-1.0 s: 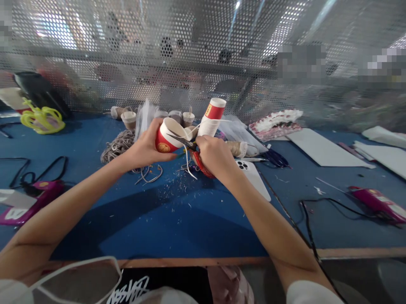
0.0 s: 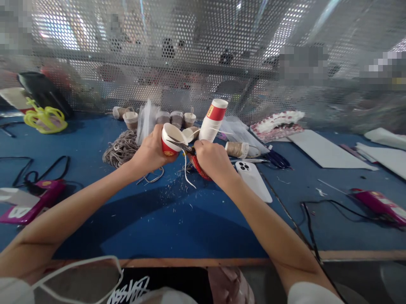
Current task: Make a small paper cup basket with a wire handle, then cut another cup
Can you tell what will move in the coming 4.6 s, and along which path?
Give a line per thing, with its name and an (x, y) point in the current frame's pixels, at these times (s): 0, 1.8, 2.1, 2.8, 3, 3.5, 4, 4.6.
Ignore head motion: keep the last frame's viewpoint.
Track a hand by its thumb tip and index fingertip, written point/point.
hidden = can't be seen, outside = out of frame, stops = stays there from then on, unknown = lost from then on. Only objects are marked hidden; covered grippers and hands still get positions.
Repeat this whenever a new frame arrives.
red and white paper cup: (172, 140) (162, 134) (162, 133) (162, 132) (162, 132) (162, 132) (168, 138) (169, 140)
red-handled scissors: (190, 151) (196, 144) (192, 141) (192, 142) (192, 142) (192, 141) (190, 141) (190, 144)
left hand: (174, 153)/(170, 133) (172, 141)/(166, 134) unknown
right hand: (195, 152)/(196, 150) (192, 147)/(198, 146) (192, 147)/(195, 144) (191, 148)/(197, 148) (192, 147)/(196, 147) (192, 146)/(198, 147) (191, 147)/(194, 142) (193, 147)/(195, 146)

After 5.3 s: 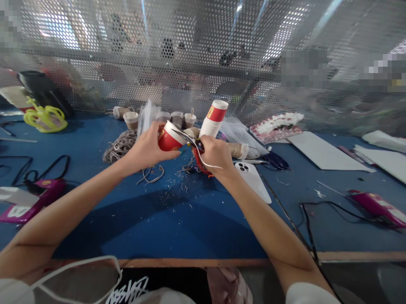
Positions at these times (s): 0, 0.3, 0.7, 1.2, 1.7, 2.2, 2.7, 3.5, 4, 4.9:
red and white paper cup: (171, 138) (169, 139) (170, 141) (170, 141) (170, 140) (172, 141) (173, 141) (171, 143) (171, 146) (169, 142)
left hand: (178, 153)/(168, 130) (177, 154)/(174, 140) (176, 156)/(169, 139) (173, 154)/(166, 138) (170, 153)/(164, 137) (170, 153)/(164, 136) (173, 154)/(166, 133) (177, 159)/(176, 142) (177, 161)/(175, 143) (173, 158)/(166, 141)
right hand: (195, 146)/(196, 145) (190, 149)/(195, 146) (194, 149)/(196, 146) (189, 151)/(194, 148) (191, 152)/(195, 150) (194, 152)/(195, 151) (196, 150)/(194, 150) (197, 149)/(196, 149) (189, 152)/(192, 149) (187, 155)/(191, 152)

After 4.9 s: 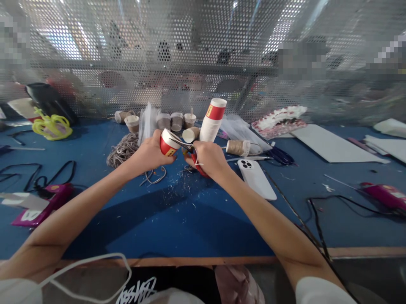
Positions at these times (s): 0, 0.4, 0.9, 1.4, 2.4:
red and white paper cup: (169, 143) (169, 142) (170, 143) (171, 143) (149, 121)
red-handled scissors: (190, 149) (189, 149) (190, 150) (188, 150) (175, 134)
left hand: (174, 158)/(166, 142) (173, 157)/(164, 141) (173, 158)/(166, 142) (173, 158)/(167, 141) (160, 131)/(151, 114)
right hand: (188, 155)/(191, 151) (188, 154)/(192, 152) (187, 154)/(192, 152) (186, 150)/(188, 151) (172, 124)/(166, 141)

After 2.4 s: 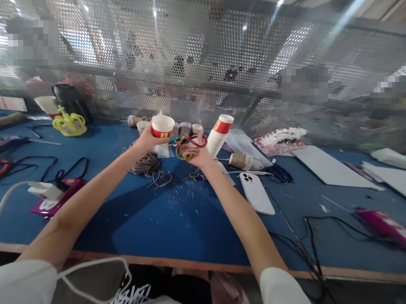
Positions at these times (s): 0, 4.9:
right hand: (183, 134)/(174, 149) (187, 152)/(192, 146)

